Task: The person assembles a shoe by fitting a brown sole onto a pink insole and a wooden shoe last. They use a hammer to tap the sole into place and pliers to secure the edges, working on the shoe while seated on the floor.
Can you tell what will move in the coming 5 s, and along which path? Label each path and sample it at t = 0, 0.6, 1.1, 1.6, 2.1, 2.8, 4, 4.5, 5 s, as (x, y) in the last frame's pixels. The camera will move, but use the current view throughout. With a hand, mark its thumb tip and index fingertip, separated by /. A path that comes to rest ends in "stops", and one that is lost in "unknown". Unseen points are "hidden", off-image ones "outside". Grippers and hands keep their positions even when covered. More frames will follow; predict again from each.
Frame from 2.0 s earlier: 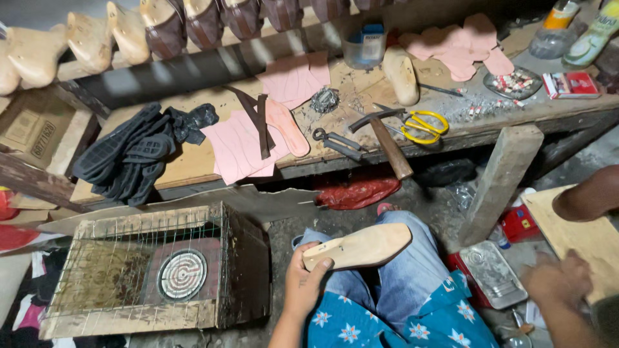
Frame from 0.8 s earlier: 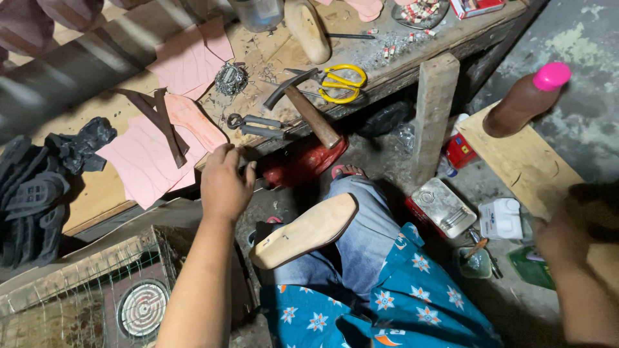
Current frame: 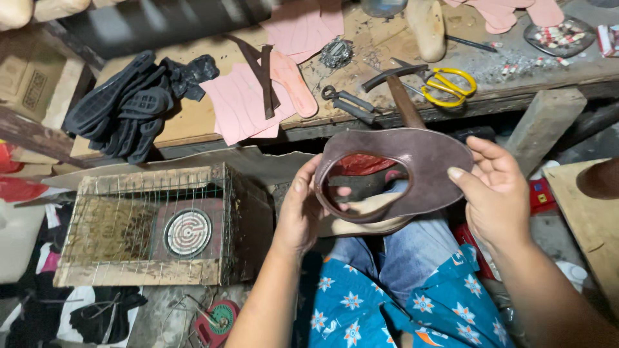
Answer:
brown leather shoe upper: (395, 172) (351, 170) (343, 184) (358, 185) (360, 177) (362, 171) (315, 181) (293, 172) (311, 168)
left hand: (304, 181)/(324, 159) (293, 199)/(286, 170) (304, 237)/(275, 189) (285, 192)/(296, 187) (290, 182)/(307, 187) (302, 205)/(295, 180) (249, 204)/(260, 197) (248, 222)/(265, 208) (257, 229)/(270, 211)
right hand: (456, 173)/(470, 144) (409, 159)/(406, 149) (418, 166)/(413, 153) (417, 152)/(405, 139) (416, 157)/(415, 136) (427, 164)/(420, 146) (426, 172)/(421, 165) (414, 217)/(414, 191) (414, 217)/(414, 191)

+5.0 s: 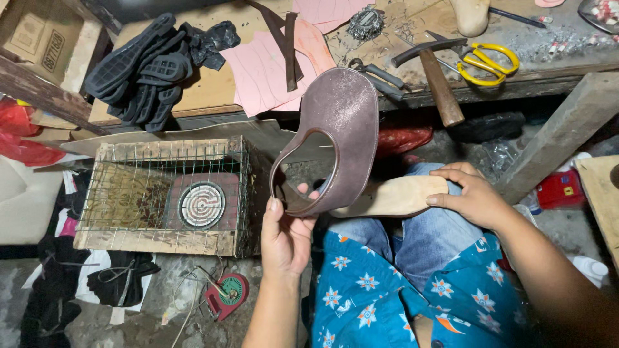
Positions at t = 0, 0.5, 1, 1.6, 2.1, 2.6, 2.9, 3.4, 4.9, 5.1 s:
wooden shoe last with insole attached: (391, 197) (384, 224) (391, 192) outside outside stops
bare wooden shoe last: (471, 15) (471, 15) (471, 15) (471, 15) (471, 15) (471, 15) outside outside (404, 200) (390, 173)
brown leather shoe upper: (331, 143) (309, 154) (294, 147) (370, 179) (376, 170) (350, 171) (265, 86) (258, 61) (255, 67) (255, 67)
pink and brown insole: (313, 45) (313, 45) (313, 45) (313, 45) (313, 45) (313, 45) (313, 45) (313, 45) (317, 42) (334, 28)
left hand: (273, 202)/(286, 185) (266, 201)/(279, 187) (259, 196)/(273, 178) (313, 202)/(327, 187) (316, 206)/(332, 192) (300, 202)/(314, 182) (250, 140)/(251, 127) (236, 92)/(234, 99) (376, 216)/(385, 178) (366, 207)/(365, 173)
right hand: (432, 203)/(434, 176) (430, 226)/(423, 189) (448, 200)/(432, 169) (391, 24)/(414, 7) (330, 10)/outside (337, 19)/(347, 2) (446, 1)/outside outside/(504, 1) (338, 72)/(340, 70) (367, 46)/(366, 46)

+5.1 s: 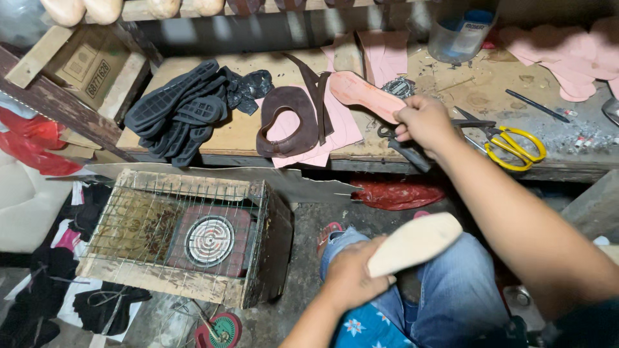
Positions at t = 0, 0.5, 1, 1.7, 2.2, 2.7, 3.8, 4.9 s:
bare wooden shoe last: (413, 245) (350, 226) (437, 302) (428, 311) stops
pink and brown insole: (369, 97) (395, 95) (410, 156) (385, 258) (363, 230) (387, 241) (394, 260) (393, 256)
wooden-handled hammer: (469, 126) (469, 126) (469, 126) (469, 126) (499, 156) (515, 309) outside outside
left hand: (387, 279)/(388, 243) (352, 256)/(353, 224) (414, 312)/(416, 270) (393, 267)/(399, 246) (348, 210)/(345, 195) (366, 214)/(371, 207) (384, 249)/(383, 235) (388, 252)/(385, 243)
right hand: (398, 115)/(397, 115) (429, 132)/(427, 127) (462, 200)/(452, 186) (449, 219)/(454, 206) (477, 175)/(470, 176) (452, 269)/(449, 244) (472, 304)/(468, 288) (518, 317)/(496, 293)

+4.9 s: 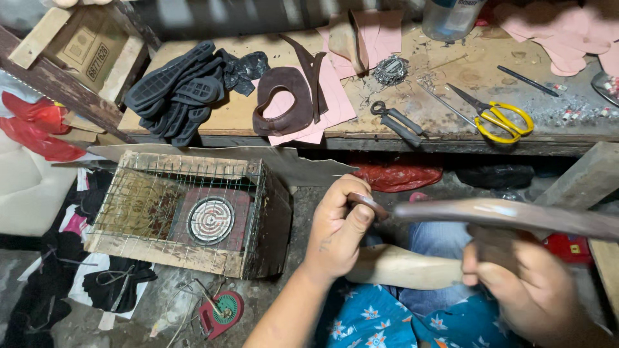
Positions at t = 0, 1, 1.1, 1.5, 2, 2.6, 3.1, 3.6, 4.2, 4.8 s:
pink and brown insole: (369, 207) (393, 220) (353, 186) (378, 107) (325, 141) (353, 161) (349, 223) (345, 224) (341, 184) (269, 165)
wooden-handled hammer: (498, 237) (491, 202) (522, 212) (455, 229) (454, 208) (446, 209) (430, 179) (409, 154) (391, 117) (418, 196)
left hand: (369, 209)/(367, 203) (383, 222)/(382, 207) (351, 196)/(350, 183) (359, 186)/(353, 176) (361, 179)/(364, 172) (376, 207)/(383, 197) (312, 180)/(319, 170) (329, 187)/(333, 179) (349, 182)/(345, 177) (312, 176)/(311, 164)
right hand: (492, 271)/(474, 252) (501, 244)/(490, 221) (502, 250)/(492, 225) (441, 239)/(433, 225) (445, 218)/(435, 210) (420, 228)/(425, 209) (422, 204)/(419, 187) (413, 176)/(400, 143) (399, 143)/(382, 109) (402, 205)/(400, 194)

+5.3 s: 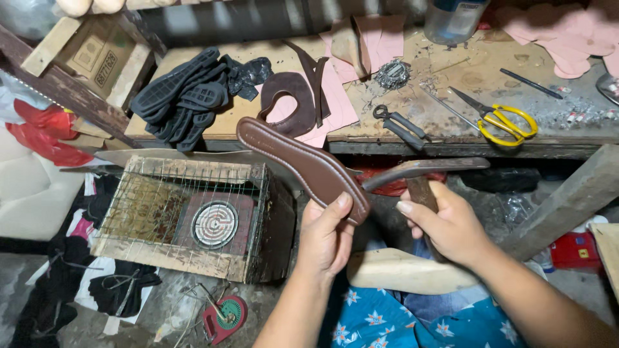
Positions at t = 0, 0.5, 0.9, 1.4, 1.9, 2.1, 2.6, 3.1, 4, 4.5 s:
bare wooden shoe last: (410, 273) (410, 273) (410, 273) (424, 274) (390, 254) (374, 253) (365, 255) (380, 255) (394, 235) (392, 232)
pink and brown insole: (305, 168) (334, 194) (363, 199) (453, 188) (427, 238) (425, 242) (415, 244) (415, 244) (392, 257) (386, 255)
wooden-handled hammer: (422, 193) (430, 116) (435, 122) (442, 132) stops
left hand: (348, 196)/(348, 182) (369, 223)/(367, 214) (393, 238)/(392, 226) (389, 286)/(382, 250) (380, 259)/(370, 226) (377, 261)/(372, 227) (378, 269)/(373, 231) (377, 269)/(366, 228) (342, 263)/(343, 244) (336, 262)/(337, 243)
right hand: (410, 201)/(411, 196) (433, 131)/(437, 114) (415, 139)/(417, 124) (449, 182)/(433, 160) (411, 263)/(396, 220) (406, 269)/(393, 227) (396, 272)/(382, 232) (398, 269)/(380, 233) (453, 255)/(453, 240) (445, 250)/(445, 242)

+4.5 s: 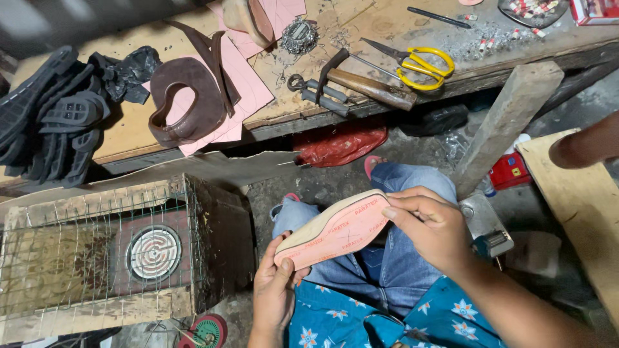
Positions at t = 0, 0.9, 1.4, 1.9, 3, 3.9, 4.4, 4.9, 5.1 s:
bare wooden shoe last: (324, 218) (347, 204) (326, 232) (331, 232) (351, 201) (353, 197) (352, 198) (346, 202) (337, 230)
pink and brown insole: (336, 234) (357, 214) (362, 210) (364, 212) (363, 213) (367, 212) (367, 213) (362, 215) (370, 209)
wooden-handled hammer: (366, 85) (366, 85) (366, 85) (366, 85) (390, 53) (395, 57) stops
left hand: (288, 257)/(286, 235) (320, 217)/(316, 206) (332, 240)/(319, 205) (336, 244)/(323, 207) (331, 245)/(323, 211) (335, 245)/(327, 215) (335, 247)/(326, 215) (339, 245)/(328, 211) (342, 243)/(329, 208)
right hand: (389, 213)/(388, 205) (385, 217)/(380, 181) (354, 237)/(340, 203) (354, 238)/(341, 206) (400, 75)/(407, 57) (326, 70)/(320, 63) (324, 58)/(328, 55) (339, 174)/(334, 168) (335, 210)/(330, 203)

